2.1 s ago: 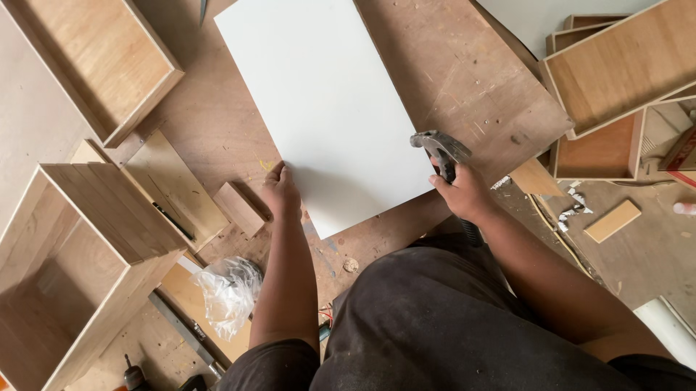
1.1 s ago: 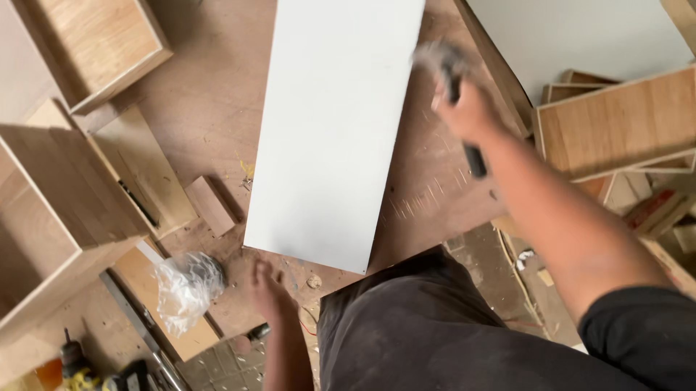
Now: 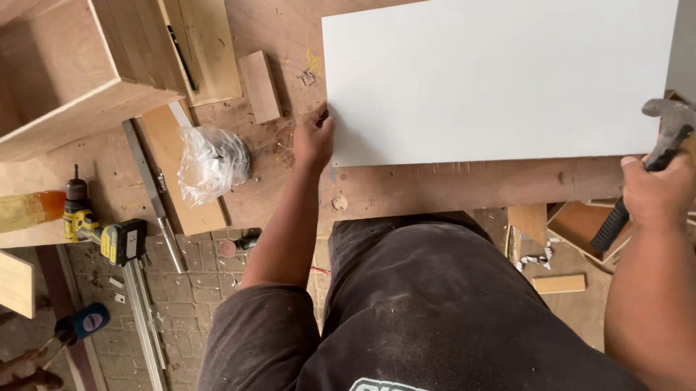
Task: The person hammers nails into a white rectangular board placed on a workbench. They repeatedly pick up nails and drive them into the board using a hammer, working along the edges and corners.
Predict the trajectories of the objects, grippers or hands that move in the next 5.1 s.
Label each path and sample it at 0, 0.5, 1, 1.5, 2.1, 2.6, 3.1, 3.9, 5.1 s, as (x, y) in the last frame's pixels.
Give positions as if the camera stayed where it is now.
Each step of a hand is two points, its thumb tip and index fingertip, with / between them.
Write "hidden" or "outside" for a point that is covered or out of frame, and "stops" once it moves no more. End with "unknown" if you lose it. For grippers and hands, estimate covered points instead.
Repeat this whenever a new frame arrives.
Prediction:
white rectangular board: (495, 76) (481, 72) (478, 78) (485, 93) stops
claw hammer with black grip: (655, 163) (652, 164) (647, 166) (646, 167) (642, 170) (629, 191) (547, 205) (462, 212) (435, 193)
left hand: (328, 118)/(325, 101) (350, 169)/(332, 147) (358, 170)/(333, 146) (420, 166)/(415, 145) (387, 163)/(397, 151) (393, 166)/(401, 162) (407, 156)/(409, 141) (414, 163)/(415, 151) (414, 164)/(414, 146)
right hand: (632, 156)/(647, 157) (621, 157)/(643, 165) (627, 156)/(654, 152) (625, 159)/(656, 141) (620, 162)/(647, 139) (601, 181)/(621, 188) (521, 203)/(531, 189) (449, 215)/(447, 208) (423, 199)/(437, 179)

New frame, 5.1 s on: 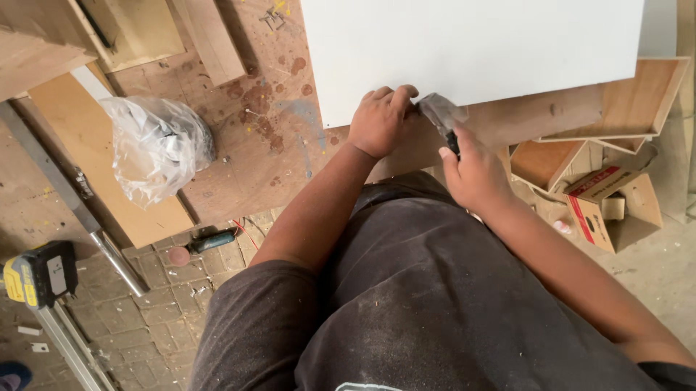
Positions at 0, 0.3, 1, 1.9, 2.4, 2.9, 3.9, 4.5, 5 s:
claw hammer with black grip: (452, 139) (468, 144) (448, 143) (460, 147) (452, 146) (444, 139) (577, 173) (646, 87) (638, 96)
left hand: (412, 114)/(413, 93) (407, 119)/(410, 97) (408, 113)/(399, 102) (407, 116)/(401, 99) (409, 115)/(399, 94) (405, 118)/(403, 90) (264, 10)/(261, 5) outside outside
right hand: (442, 148)/(452, 124) (460, 152)/(473, 132) (444, 155)/(451, 141) (452, 157)/(460, 136) (443, 154)/(456, 124) (435, 149)/(450, 138) (560, 165)/(565, 172) (631, 77)/(642, 67) (617, 82)/(636, 92)

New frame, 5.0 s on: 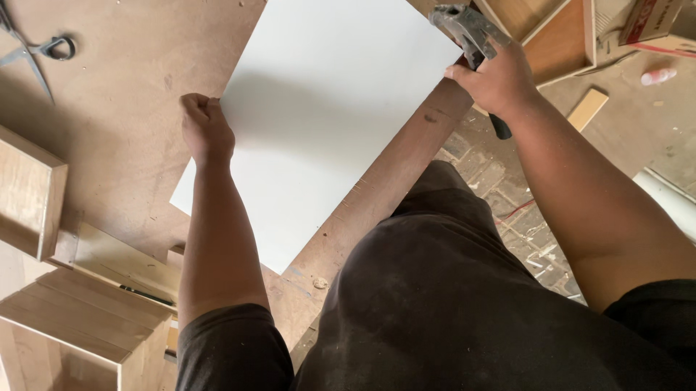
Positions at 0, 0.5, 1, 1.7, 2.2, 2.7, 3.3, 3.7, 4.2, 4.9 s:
claw hammer with black grip: (478, 63) (478, 65) (479, 64) (479, 65) (479, 64) (477, 116) (421, 170) (422, 165) (421, 172) (418, 178)
left hand: (207, 104)/(209, 108) (297, 123)/(299, 120) (374, 145)/(378, 144) (382, 144)/(380, 138) (378, 143)/(376, 133) (384, 143)/(376, 126) (386, 142)/(375, 114) (389, 141)/(374, 112) (393, 141)/(374, 109) (395, 147)/(371, 111)
right hand: (448, 69)/(473, 62) (452, 67)/(478, 64) (452, 70)/(471, 53) (451, 70)/(483, 64) (451, 69)/(477, 63) (437, 120)/(471, 98) (412, 177)/(410, 151) (414, 174)/(416, 149) (414, 178)/(413, 167) (414, 188)/(410, 171)

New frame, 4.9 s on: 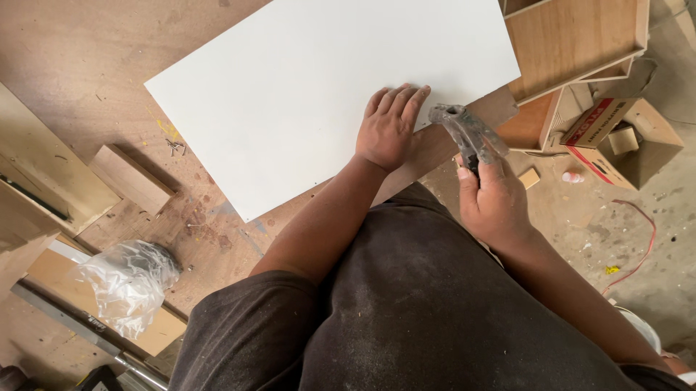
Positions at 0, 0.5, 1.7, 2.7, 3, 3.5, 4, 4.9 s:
claw hammer with black grip: (471, 159) (456, 155) (463, 151) (527, 104) (518, 117) (517, 114) (512, 98) (527, 86)
left hand: (422, 135)/(425, 88) (422, 136)/(423, 87) (385, 116)/(369, 84) (165, 164)/(156, 156) (167, 156)/(166, 155) (165, 163)/(169, 151) (163, 161)/(173, 161) (162, 154)/(167, 157)
right hand: (463, 167)/(463, 150) (443, 163)/(447, 157) (453, 160)/(461, 144) (510, 97)/(516, 95) (500, 114)/(502, 107) (499, 113)/(506, 107) (495, 92)/(503, 85) (511, 79)/(520, 74)

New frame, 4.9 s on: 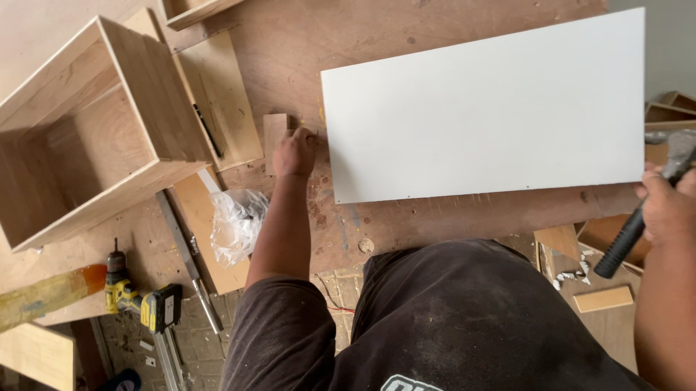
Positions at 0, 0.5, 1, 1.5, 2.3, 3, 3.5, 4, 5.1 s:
claw hammer with black grip: (666, 182) (644, 188) (650, 193) (644, 204) (632, 201) (632, 202) (641, 203) (670, 239) (653, 226)
left hand: (313, 134)/(313, 138) (300, 139)/(302, 141) (290, 135)/(284, 127) (558, 188)/(568, 188) (594, 185)/(596, 184) (594, 187)/(594, 188) (609, 185)/(609, 185) (601, 187)/(601, 185) (607, 186)/(610, 186)
right hand: (649, 171)/(660, 169) (626, 177)/(631, 178) (633, 181)/(640, 180) (627, 190)/(634, 197) (620, 189)/(629, 195) (618, 190)/(628, 195) (625, 194)/(635, 191) (664, 237)/(651, 241) (643, 234)/(649, 225)

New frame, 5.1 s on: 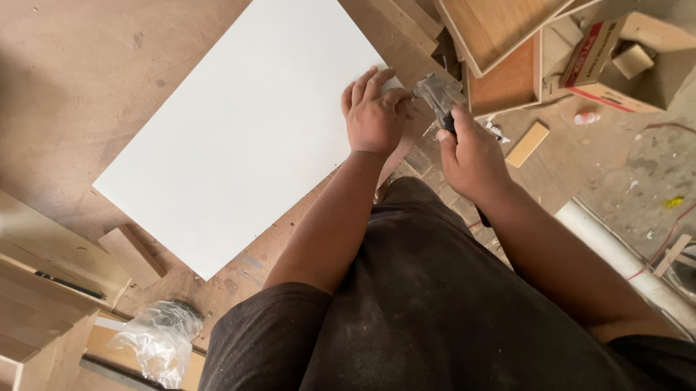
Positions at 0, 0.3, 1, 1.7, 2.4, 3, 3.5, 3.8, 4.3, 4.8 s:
white rectangular board: (256, 130) (256, 130) (256, 130) (256, 130) (256, 130) (256, 130) (256, 130) (256, 130) (256, 130) (271, 114)
claw hammer with black grip: (448, 122) (458, 125) (455, 122) (444, 120) (442, 127) (457, 179) (393, 235) (399, 238) (439, 154) (430, 124)
left hand: (405, 103)/(408, 100) (402, 103)/(408, 102) (409, 109)/(402, 74) (408, 116)/(401, 92) (420, 107)/(398, 60) (157, 211)/(151, 204) (158, 272)/(156, 266) (155, 253)/(155, 244) (136, 249)/(141, 247) (142, 206)/(155, 200)
right hand: (443, 136)/(447, 122) (451, 137)/(454, 132) (451, 135)/(455, 108) (443, 136)/(451, 110) (440, 142)/(441, 120) (450, 184)/(450, 172) (391, 242)/(387, 248) (395, 245)/(392, 250) (426, 155)/(431, 155) (413, 122)/(422, 136)

